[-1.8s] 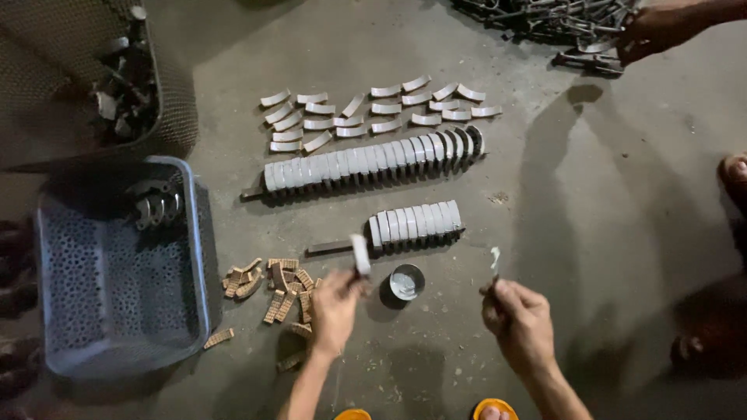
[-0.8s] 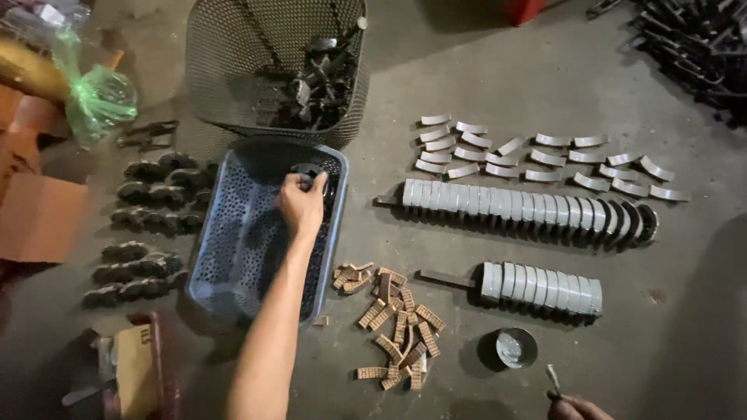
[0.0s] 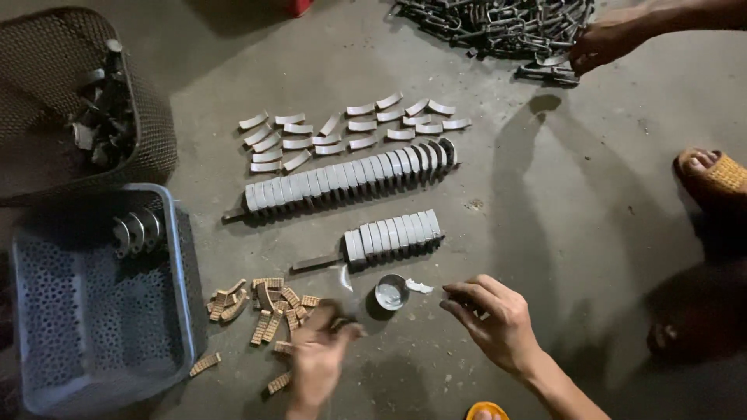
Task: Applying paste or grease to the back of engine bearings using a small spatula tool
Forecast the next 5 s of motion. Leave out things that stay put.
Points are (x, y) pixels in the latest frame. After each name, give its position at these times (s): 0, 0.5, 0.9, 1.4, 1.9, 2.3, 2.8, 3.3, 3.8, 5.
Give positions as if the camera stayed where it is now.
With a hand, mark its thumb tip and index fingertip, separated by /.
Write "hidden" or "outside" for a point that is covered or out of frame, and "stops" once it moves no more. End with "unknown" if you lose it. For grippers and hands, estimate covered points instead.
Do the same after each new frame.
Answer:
small metal spatula: (430, 291) (412, 321) (421, 311) (420, 321) (430, 311) (462, 279) (433, 313) (442, 315) (420, 310) (415, 330)
curved metal bearing shell: (344, 286) (396, 301) (388, 303) (399, 312) (411, 330) (396, 317) (340, 247) stops
curved metal bearing shell: (153, 229) (153, 229) (153, 229) (153, 229) (153, 229) (153, 229) (153, 229) (153, 229) (146, 227) (383, 317)
left hand: (356, 324)/(357, 314) (411, 340)/(403, 327) (401, 340)/(396, 328) (406, 351)/(404, 334) (399, 367)/(407, 338) (395, 353)/(397, 328) (345, 272)/(340, 259) (181, 250)/(171, 249) (157, 234)/(148, 225) (394, 360)/(389, 342)
right hand: (445, 307)/(446, 288) (429, 330)/(424, 331) (441, 325)/(440, 326) (439, 330)/(441, 332) (447, 321)/(445, 327) (473, 294)/(461, 302) (447, 327)/(436, 335) (448, 324)/(445, 330) (436, 320)/(428, 330) (439, 342)/(430, 332)

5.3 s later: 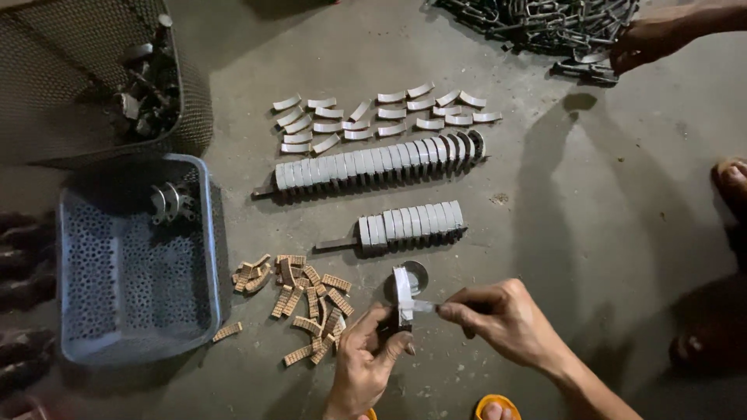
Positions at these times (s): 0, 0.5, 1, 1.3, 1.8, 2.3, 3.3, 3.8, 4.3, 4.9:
small metal spatula: (425, 307) (427, 318) (435, 302) (445, 297) (466, 288) (438, 271) (441, 289) (438, 285) (448, 296) (448, 273)
curved metal bearing shell: (404, 295) (401, 296) (416, 316) (422, 320) (349, 237) (355, 232) stops
curved metal bearing shell: (160, 204) (160, 204) (160, 204) (160, 204) (160, 204) (160, 204) (160, 204) (160, 204) (160, 204) (160, 248)
left hand: (410, 338)/(404, 323) (410, 338)/(400, 326) (408, 351)/(407, 331) (415, 357)/(415, 338) (352, 258)/(342, 246) (421, 301)/(389, 251) (415, 293)/(429, 258) (407, 306)/(385, 259) (149, 235)/(135, 216) (190, 262)/(184, 271)
right hand: (443, 315)/(440, 314) (444, 324)/(447, 324) (450, 312)/(451, 317) (465, 301)/(463, 313) (476, 303)/(466, 309) (458, 286)/(453, 284) (450, 292)/(451, 299) (454, 297)/(451, 301) (460, 303)/(466, 300) (458, 290)/(455, 288)

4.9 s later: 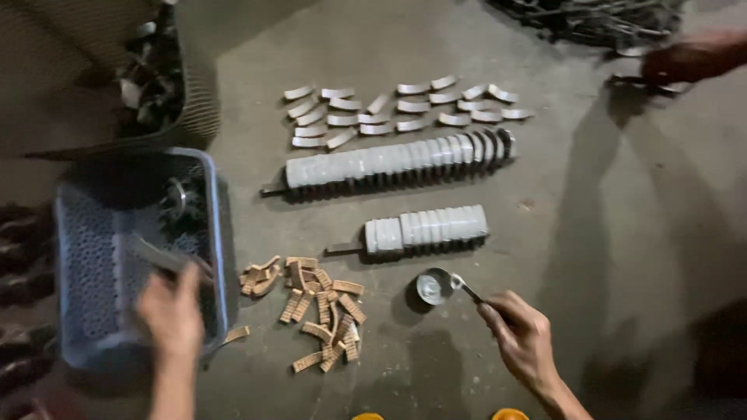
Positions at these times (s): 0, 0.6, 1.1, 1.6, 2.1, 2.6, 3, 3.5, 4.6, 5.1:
small metal spatula: (470, 293) (457, 331) (460, 341) (456, 340) (463, 320) (480, 310) (457, 316) (464, 313) (449, 337) (467, 354)
curved metal bearing shell: (163, 257) (428, 308) (422, 313) (431, 321) (444, 346) (348, 252) (362, 240) stops
curved metal bearing shell: (179, 195) (179, 195) (179, 195) (179, 195) (179, 195) (179, 195) (179, 195) (179, 195) (438, 318) (437, 324)
left hand: (196, 270)/(190, 280) (441, 351)/(436, 331) (436, 354)/(430, 344) (435, 366)/(427, 347) (430, 380)/(437, 364) (359, 279)/(352, 267) (359, 268)/(361, 252) (180, 227)/(167, 207) (453, 367)/(445, 344) (448, 369)/(440, 350)
right hand: (481, 312)/(477, 309) (471, 345)/(467, 346) (484, 356)/(483, 355) (476, 353)/(474, 352) (480, 334)/(478, 340) (491, 329)/(480, 332) (472, 331)/(463, 339) (474, 327)/(472, 322) (471, 352)/(466, 357) (490, 367)/(491, 367)

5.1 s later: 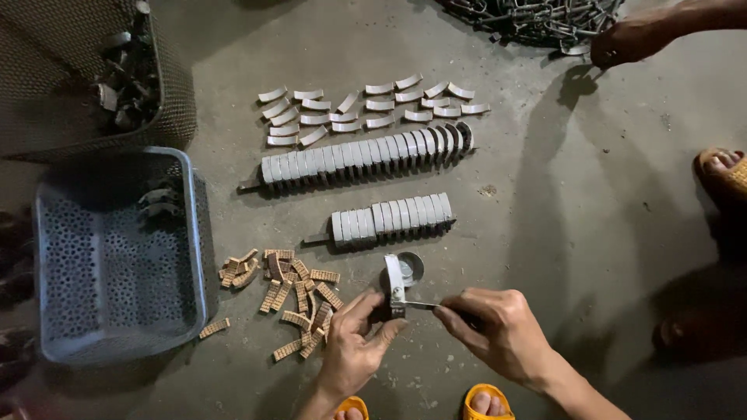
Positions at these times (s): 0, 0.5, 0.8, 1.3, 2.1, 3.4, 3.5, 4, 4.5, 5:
small metal spatula: (421, 306) (421, 297) (425, 289) (447, 263) (431, 278) (416, 261) (410, 272) (412, 265) (410, 282) (420, 274)
curved metal bearing shell: (396, 283) (399, 287) (405, 298) (402, 296) (329, 227) stops
curved metal bearing shell: (159, 209) (159, 209) (159, 209) (159, 209) (159, 209) (366, 256) (376, 260) (380, 264) (390, 272) (401, 292)
left hand: (407, 324)/(400, 308) (404, 324)/(402, 309) (401, 335)/(398, 312) (400, 330)/(398, 313) (311, 258)/(317, 241) (375, 292)/(375, 277) (387, 294)/(386, 280) (393, 300)/(388, 288) (401, 311)/(391, 300) (397, 324)/(399, 307)
right hand: (441, 315)/(443, 316) (438, 305)/(438, 305) (441, 299)/(440, 302) (464, 280)/(454, 286) (446, 291)/(440, 303) (431, 273)/(424, 276) (425, 283)/(419, 286) (429, 280)/(430, 280) (428, 288)/(429, 289) (435, 283)/(437, 291)

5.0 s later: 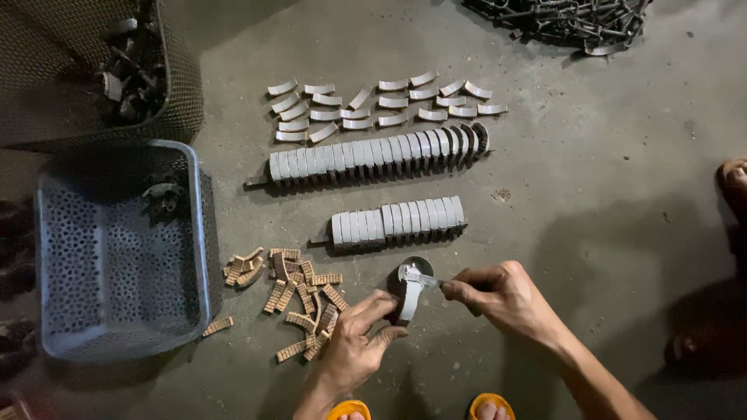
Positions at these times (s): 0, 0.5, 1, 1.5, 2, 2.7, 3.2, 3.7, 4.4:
small metal spatula: (430, 281) (425, 294) (425, 271) (425, 268) (423, 274) (433, 264) (414, 296) (428, 309) (433, 290)
curved metal bearing shell: (410, 299) (393, 282) (314, 230) (330, 228) stops
curved metal bearing shell: (162, 189) (162, 189) (162, 189) (162, 189) (161, 186) (312, 258) (402, 279) (399, 284) (414, 312)
left hand: (405, 332)/(407, 315) (400, 321)/(403, 300) (322, 252)/(318, 240) (299, 251)/(302, 240) (189, 189)/(174, 197) (320, 289)/(326, 276) (406, 324)/(407, 315) (405, 325)/(401, 319) (405, 344)/(412, 327)
right hand: (446, 291)/(447, 299) (448, 301)/(440, 289) (443, 292)/(438, 277) (444, 292)/(441, 279) (435, 288)/(438, 280) (451, 279)/(448, 285) (431, 311)/(427, 311) (443, 320)/(442, 319) (449, 300)/(449, 309)

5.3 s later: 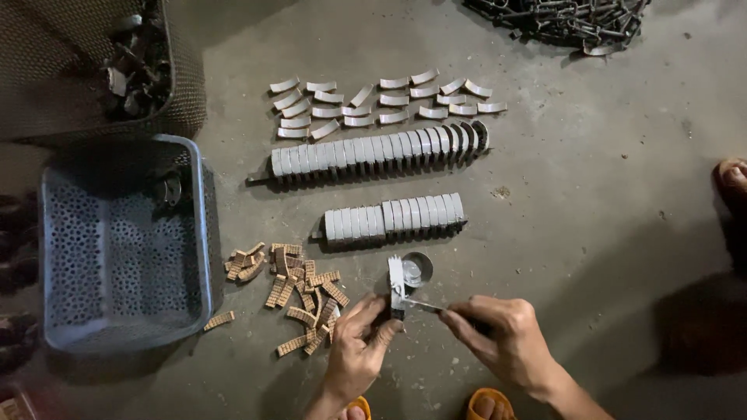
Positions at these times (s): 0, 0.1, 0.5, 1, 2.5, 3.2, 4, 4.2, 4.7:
small metal spatula: (426, 306) (419, 306) (425, 284) (458, 257) (436, 277) (393, 269) (375, 289) (382, 271) (400, 253)
curved metal bearing shell: (397, 285) (400, 285) (406, 299) (399, 287) (314, 224) stops
tan ribbed curved pad: hidden hidden hidden hidden hidden (336, 273) (358, 275) (359, 278) (362, 308)
left hand: (399, 321)/(405, 314) (398, 321)/(407, 315) (400, 331)/(405, 309) (398, 324)/(404, 317) (264, 258)/(273, 236) (336, 300)/(321, 287) (359, 306)/(342, 298) (360, 309)/(346, 301) (345, 305)/(350, 281)
right hand: (445, 321)/(442, 317) (440, 315)/(438, 313) (439, 296)/(438, 300) (462, 282)/(454, 285) (448, 300)/(443, 288) (406, 286)/(396, 293) (393, 301)/(389, 299) (394, 290)/(390, 287) (412, 286)/(405, 277)

